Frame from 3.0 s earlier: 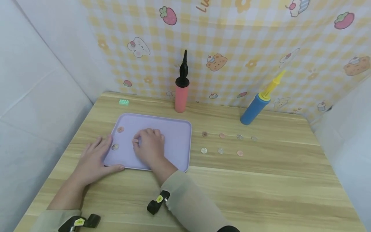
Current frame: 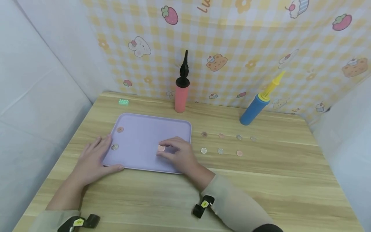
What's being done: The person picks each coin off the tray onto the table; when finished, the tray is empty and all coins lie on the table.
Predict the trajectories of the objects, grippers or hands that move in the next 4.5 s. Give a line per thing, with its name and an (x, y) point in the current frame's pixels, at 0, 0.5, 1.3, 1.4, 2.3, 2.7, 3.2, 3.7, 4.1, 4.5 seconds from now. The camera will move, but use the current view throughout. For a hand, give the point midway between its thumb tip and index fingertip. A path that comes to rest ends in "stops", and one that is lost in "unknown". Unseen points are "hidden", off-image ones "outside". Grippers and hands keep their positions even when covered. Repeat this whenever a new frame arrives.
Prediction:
copper coin: (161, 148) (185, 151) (236, 154) (243, 155) (253, 155) hidden hidden hidden hidden hidden
right hand: (155, 150) (180, 153) (232, 156) (239, 157) (253, 157) (253, 157) (253, 156) (253, 156) (252, 154) (237, 152)

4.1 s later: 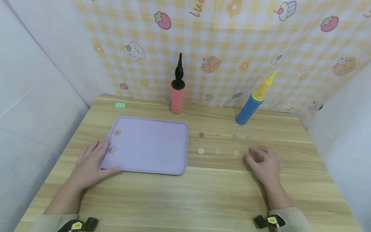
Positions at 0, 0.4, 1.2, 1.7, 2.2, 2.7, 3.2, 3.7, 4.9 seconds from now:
right hand: (248, 153) (233, 151) (187, 154) (166, 150) (148, 150) (124, 151) (111, 148) (108, 149) (109, 155)

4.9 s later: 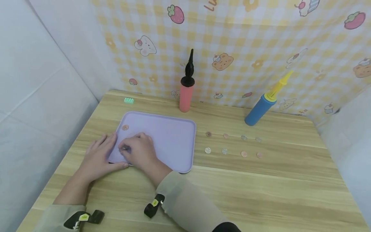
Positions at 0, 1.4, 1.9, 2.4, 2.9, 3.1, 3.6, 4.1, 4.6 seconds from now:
silver coin: (124, 148) (123, 148) (127, 146) (137, 149) (152, 151) (161, 148) (176, 145) (192, 145) (213, 141)
right hand: (116, 150) (118, 148) (121, 147) (131, 150) (147, 152) (156, 149) (172, 146) (188, 145) (208, 142)

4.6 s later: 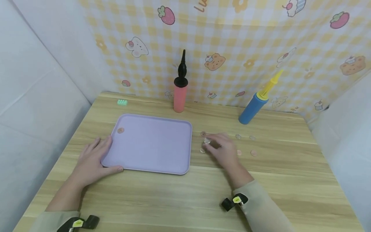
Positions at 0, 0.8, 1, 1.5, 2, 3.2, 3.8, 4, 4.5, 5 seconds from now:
silver coin: (207, 140) (246, 137) (256, 136) (269, 138) hidden hidden (266, 141) stops
right hand: (203, 142) (244, 137) (254, 136) (267, 138) (266, 139) (249, 133) (204, 136) (191, 137) (163, 139) (144, 145)

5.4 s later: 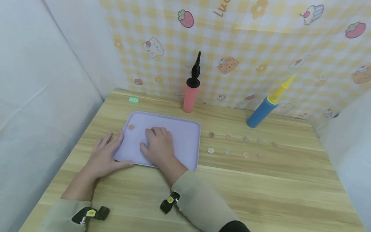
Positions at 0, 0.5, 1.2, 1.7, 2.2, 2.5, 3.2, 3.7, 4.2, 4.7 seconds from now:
copper coin: (132, 127) (132, 127) (131, 131) (131, 133) (132, 136) (133, 136) (142, 148) (157, 151) (181, 150) (210, 150)
right hand: (141, 137) (131, 133) (126, 131) (126, 133) (126, 135) (128, 134) (136, 150) (152, 153) (176, 152) (205, 152)

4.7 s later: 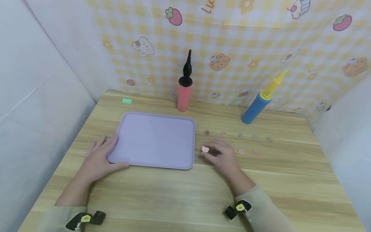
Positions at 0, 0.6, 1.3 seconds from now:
copper coin: (205, 149) (245, 150) (266, 154)
right hand: (200, 151) (241, 151) (266, 155)

